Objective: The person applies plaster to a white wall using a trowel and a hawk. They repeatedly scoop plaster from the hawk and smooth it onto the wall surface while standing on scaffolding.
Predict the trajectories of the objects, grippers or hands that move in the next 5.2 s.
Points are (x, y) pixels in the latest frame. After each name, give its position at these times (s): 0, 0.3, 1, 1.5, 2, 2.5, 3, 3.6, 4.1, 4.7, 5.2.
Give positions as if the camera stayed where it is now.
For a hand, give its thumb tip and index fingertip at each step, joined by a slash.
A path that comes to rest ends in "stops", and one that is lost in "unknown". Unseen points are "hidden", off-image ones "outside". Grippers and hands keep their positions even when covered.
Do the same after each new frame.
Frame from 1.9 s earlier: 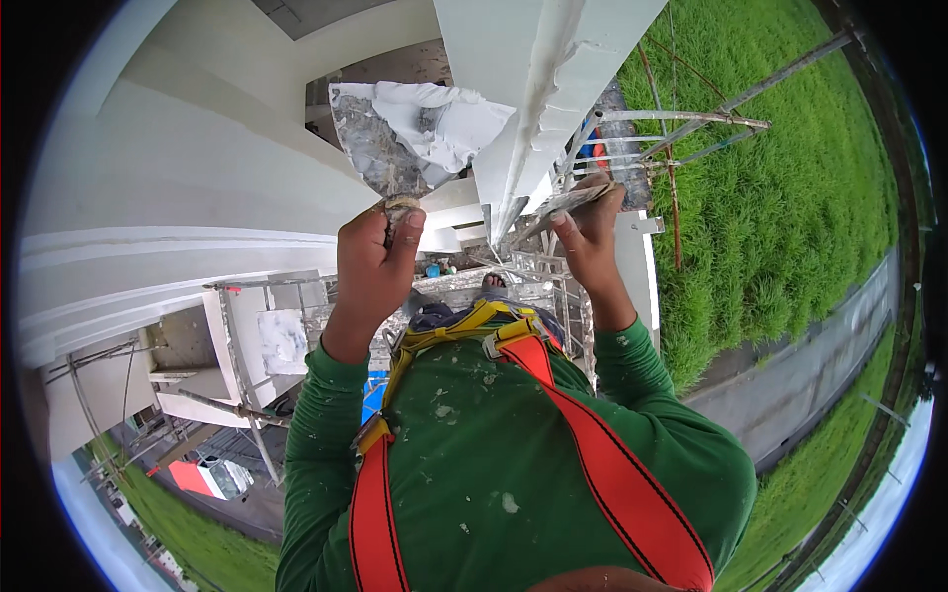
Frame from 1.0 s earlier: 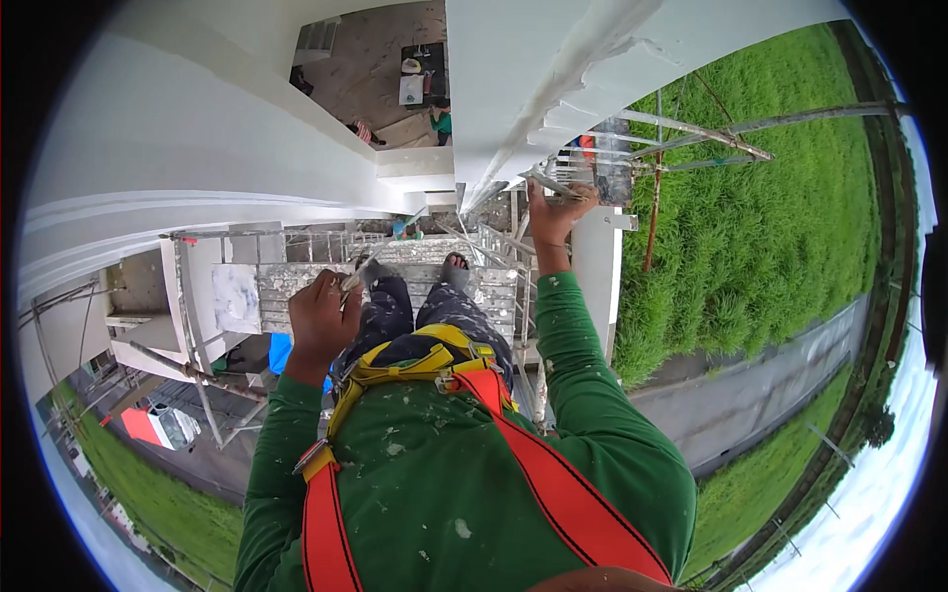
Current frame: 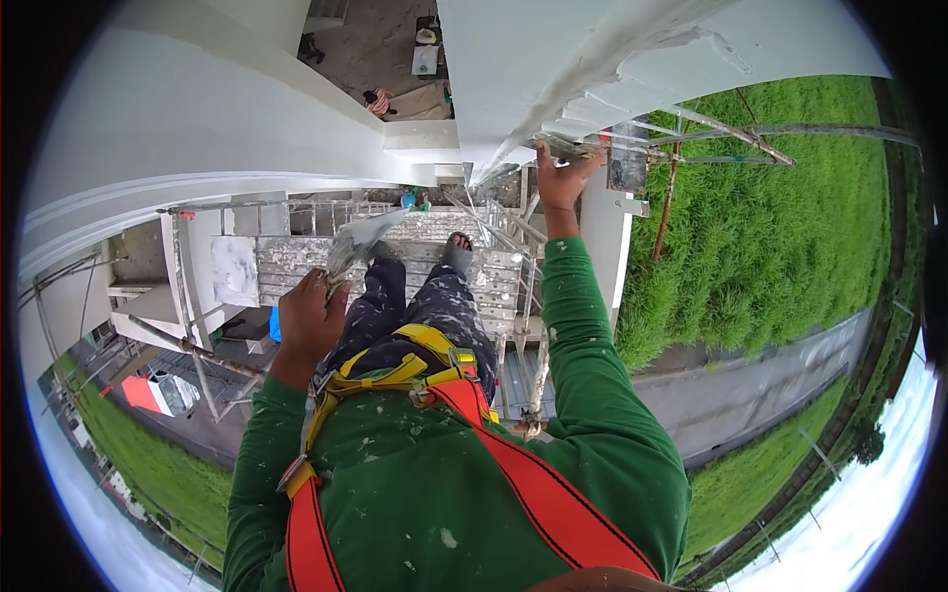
wide rounded putty knife with handle: (357, 240) (354, 241) (359, 242) (352, 220) (237, 211) (217, 230) (269, 247) (235, 202) (253, 229) (237, 256) (243, 246)
rectangular metal scraper with wooden grip: (560, 147) (562, 144) (638, 155) (528, 250) (460, 197) (328, 228) (296, 237) (324, 248) (540, 171) (541, 147) (592, 135)
left hand: (345, 285)/(331, 289) (346, 286)/(334, 289) (354, 289)/(344, 291) (348, 268)/(351, 292) (235, 283)/(258, 304) (214, 305)/(231, 325) (222, 263)/(217, 245) (226, 289)/(254, 314) (261, 294)/(282, 320) (256, 312)/(276, 331) (258, 298)/(277, 320)
right hand: (536, 144)/(585, 141) (540, 142)/(589, 139) (631, 158)/(660, 168) (545, 278)/(549, 266) (492, 271)/(532, 232) (335, 275)/(333, 250) (325, 257)/(304, 217) (373, 272)/(366, 259) (553, 175)/(548, 172) (562, 150)/(557, 144) (616, 137)/(610, 128)

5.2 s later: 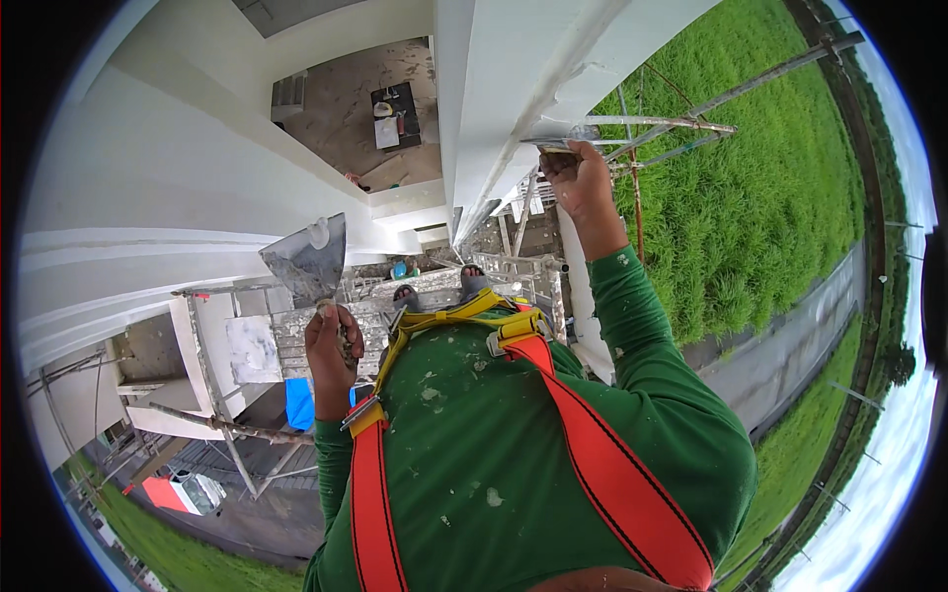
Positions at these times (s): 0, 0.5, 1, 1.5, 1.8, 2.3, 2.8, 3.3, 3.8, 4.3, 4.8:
wide rounded putty knife with handle: (311, 263) (311, 259) (312, 264) (321, 283) (325, 280) (320, 268) (316, 258) (361, 214) (320, 253) (298, 289) (293, 276)
rectangular metal scraper with wooden grip: (554, 147) (614, 78) (599, 152) (532, 171) (547, 154) (601, 111) (712, 86) (474, 214) (520, 179) (531, 159) (572, 126)
left hand: (326, 305)/(344, 323) (327, 300)/(343, 318) (327, 304)/(343, 321) (336, 324)/(350, 343) (340, 320)/(354, 339) (335, 308)/(348, 324) (330, 298)/(343, 317) (350, 288)/(374, 311) (324, 308)/(345, 334) (315, 338)/(339, 356) (305, 322)/(327, 341)
right hand: (571, 143)/(565, 139) (653, 67)/(620, 72) (617, 169)/(609, 155) (543, 171)/(537, 168) (562, 152)/(556, 148) (633, 109)/(607, 106) (740, 122)/(721, 84) (491, 234)/(487, 222) (529, 179)/(527, 179) (550, 158)/(547, 156) (599, 124)/(591, 123)

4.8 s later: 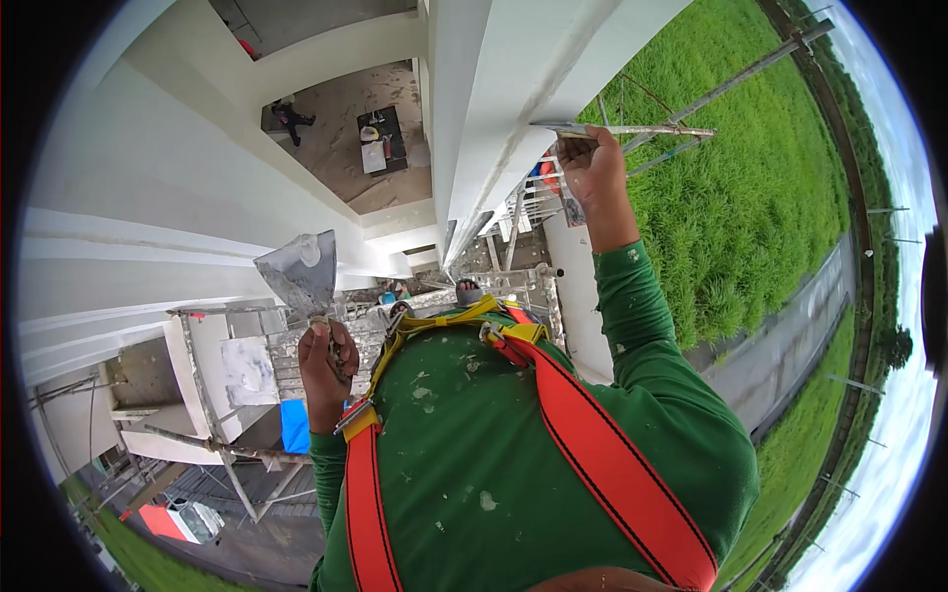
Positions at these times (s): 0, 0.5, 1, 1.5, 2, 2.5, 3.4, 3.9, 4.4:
wide rounded putty knife with handle: (302, 275) (304, 266) (310, 242) (365, 197) (350, 219) (340, 228) (337, 235) (336, 239) (438, 250)
rectangular metal scraper with wooden grip: (564, 130) (619, 71) (745, 74) (527, 175) (590, 80) (559, 118) (509, 169) (498, 197) (490, 212)
left hand: (315, 321)/(337, 341) (314, 312)/(335, 330) (317, 292)/(338, 314) (360, 258)/(377, 290) (352, 279)/(372, 305) (343, 285)/(364, 312) (341, 291)/(364, 320) (342, 297)/(363, 325) (393, 270)/(391, 302)
right hand: (589, 127)/(582, 127) (658, 67)/(625, 70) (770, 115)/(765, 89) (535, 198)/(537, 180) (592, 105)/(600, 88) (559, 142)/(566, 127) (509, 193)/(515, 178) (500, 215)/(503, 204) (515, 245)/(505, 209)

